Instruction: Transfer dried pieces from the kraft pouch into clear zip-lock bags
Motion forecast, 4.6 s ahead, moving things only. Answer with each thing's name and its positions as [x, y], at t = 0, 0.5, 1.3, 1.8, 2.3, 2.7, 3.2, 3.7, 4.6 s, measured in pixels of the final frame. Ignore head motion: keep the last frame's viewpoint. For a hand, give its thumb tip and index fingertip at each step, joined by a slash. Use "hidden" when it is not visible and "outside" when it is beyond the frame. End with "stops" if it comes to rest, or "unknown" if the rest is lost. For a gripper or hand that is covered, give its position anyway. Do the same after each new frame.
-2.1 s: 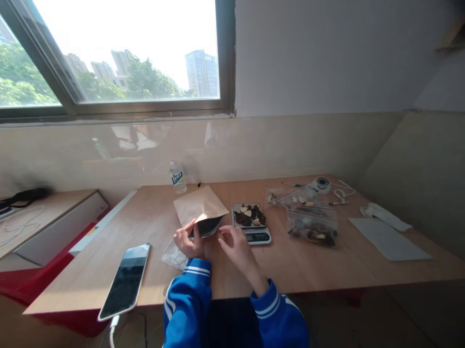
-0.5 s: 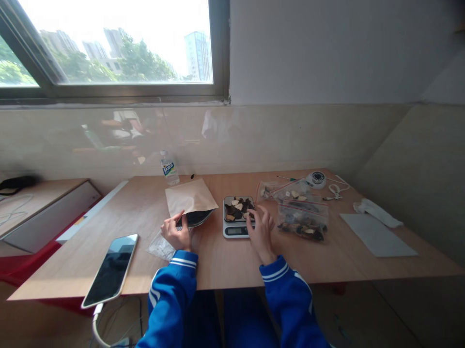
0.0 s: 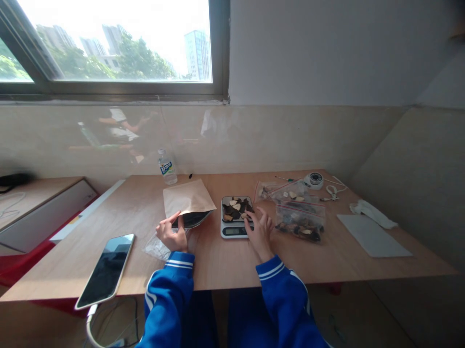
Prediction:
kraft paper pouch: [188, 202] [188, 202] [188, 201] [191, 188] stops
clear zip-lock bag: [157, 247] [157, 247] [157, 247] [157, 247] [178, 244] [191, 239] [187, 227] [198, 227] [198, 232]
left hand: [180, 215]/[178, 214] [181, 216]/[180, 214] [181, 216]/[181, 214] [187, 204]/[182, 203] [195, 245]/[196, 245] [199, 247]/[199, 249] [176, 229]/[176, 225] [185, 230]/[187, 223] [190, 229]/[192, 219]
right hand: [247, 219]/[246, 213] [243, 220]/[245, 215] [202, 239]/[195, 240] [200, 243]/[192, 243] [202, 237]/[197, 235] [201, 237]/[203, 223] [213, 236]/[209, 246] [245, 227]/[247, 218] [210, 225]/[211, 215]

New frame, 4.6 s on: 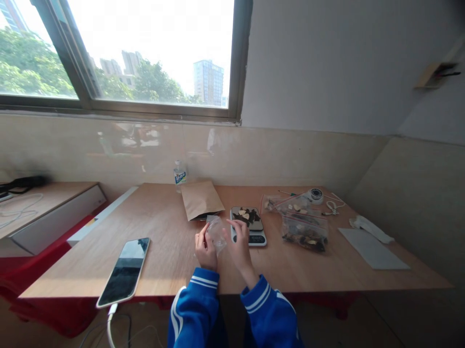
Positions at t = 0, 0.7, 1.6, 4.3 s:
right hand: [226, 229]/[226, 221] [238, 224]/[246, 208] [253, 216]/[251, 213] [254, 221]/[251, 219]

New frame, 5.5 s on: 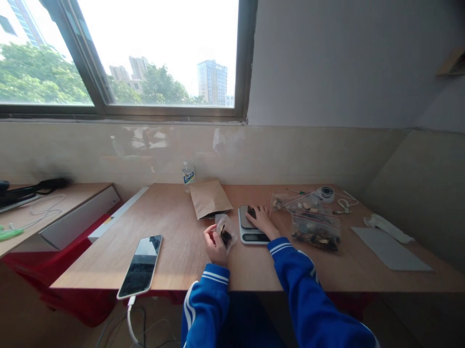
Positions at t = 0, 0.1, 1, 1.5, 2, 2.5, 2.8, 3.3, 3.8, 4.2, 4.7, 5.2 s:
clear zip-lock bag: [225, 234] [226, 234] [221, 234] [222, 234] [249, 238] [251, 248] [250, 252] [246, 251] stops
bunch of dark and pale dried pieces: [226, 237] [226, 237] [222, 234] [223, 233] [253, 244] [252, 251] [251, 256] [246, 256] [246, 262] [245, 255] [248, 259] [246, 259]
left hand: [215, 231]/[215, 227] [215, 231]/[216, 227] [214, 231]/[214, 226] [207, 235]/[205, 236] [215, 245]/[205, 234] [229, 236]/[230, 238] [231, 239]/[231, 243] [224, 231]/[225, 234] [220, 235]/[221, 238] [218, 232]/[222, 234] [223, 236]/[222, 237] [223, 238]/[221, 238]
right hand: [248, 214]/[250, 206] [250, 214]/[251, 209] [221, 220]/[220, 221] [235, 234]/[234, 224] [268, 234]/[257, 234] [270, 246]/[262, 248] [256, 255]/[256, 240] [265, 249]/[257, 242] [267, 237]/[261, 238] [264, 240]/[263, 239] stops

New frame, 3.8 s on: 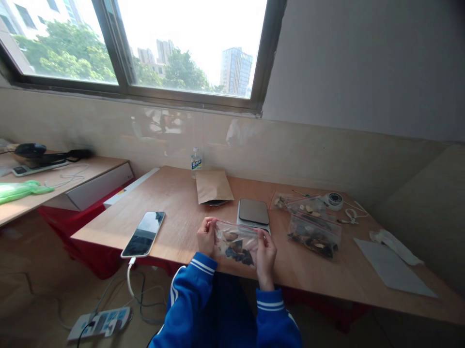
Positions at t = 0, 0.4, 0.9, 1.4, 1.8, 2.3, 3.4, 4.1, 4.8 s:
left hand: [216, 220]/[217, 223] [215, 218]/[219, 221] [219, 222]/[219, 223] [219, 223]/[217, 224] [220, 224]/[218, 226] [223, 224]/[222, 224] [227, 227]/[226, 227] [224, 225]/[224, 226] [223, 224]/[222, 225]
right hand: [261, 230]/[256, 230] [258, 233]/[257, 232] [260, 233]/[258, 231] [259, 234]/[257, 231] [260, 233]/[258, 232] [262, 232]/[259, 233] [236, 230]/[237, 221] [227, 224]/[227, 226] [236, 227]/[237, 230]

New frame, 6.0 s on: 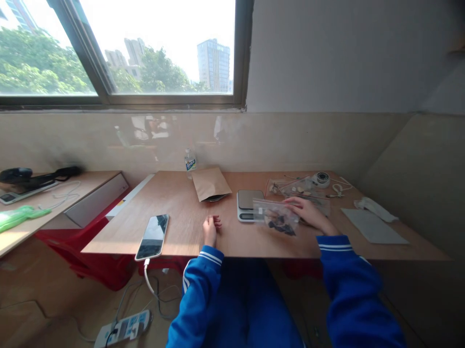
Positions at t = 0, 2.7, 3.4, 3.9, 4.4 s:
kraft paper pouch: [211, 184] [211, 184] [212, 180] [224, 185] [224, 188]
clear zip-lock bag: [277, 217] [301, 219] stops
bunch of dark and pale dried pieces: [280, 223] [299, 225] stops
left hand: [213, 214]/[218, 217] [250, 274]/[252, 269] [207, 196]/[206, 189] [216, 172]/[213, 173] [212, 204]/[200, 196]
right hand: [286, 206]/[283, 205] [310, 217]/[309, 212] stops

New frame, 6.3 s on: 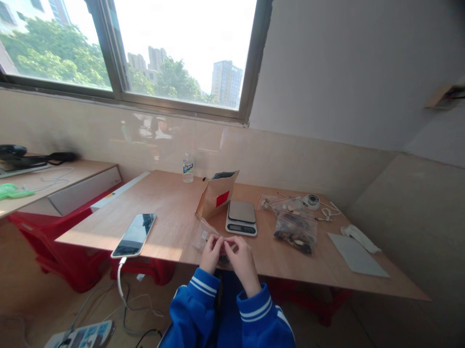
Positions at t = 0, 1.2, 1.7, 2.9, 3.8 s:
clear zip-lock bag: [214, 243] [243, 249] [243, 238] [213, 225] [215, 224]
bunch of dark and pale dried pieces: [222, 259] [242, 252] [242, 241] [216, 226] [219, 227]
left hand: [226, 237]/[222, 243] [236, 240]/[231, 250] unknown
right hand: [226, 241]/[223, 244] [263, 241]/[263, 245] [262, 234]/[259, 236] [215, 237]/[213, 227] [215, 224]/[211, 222]

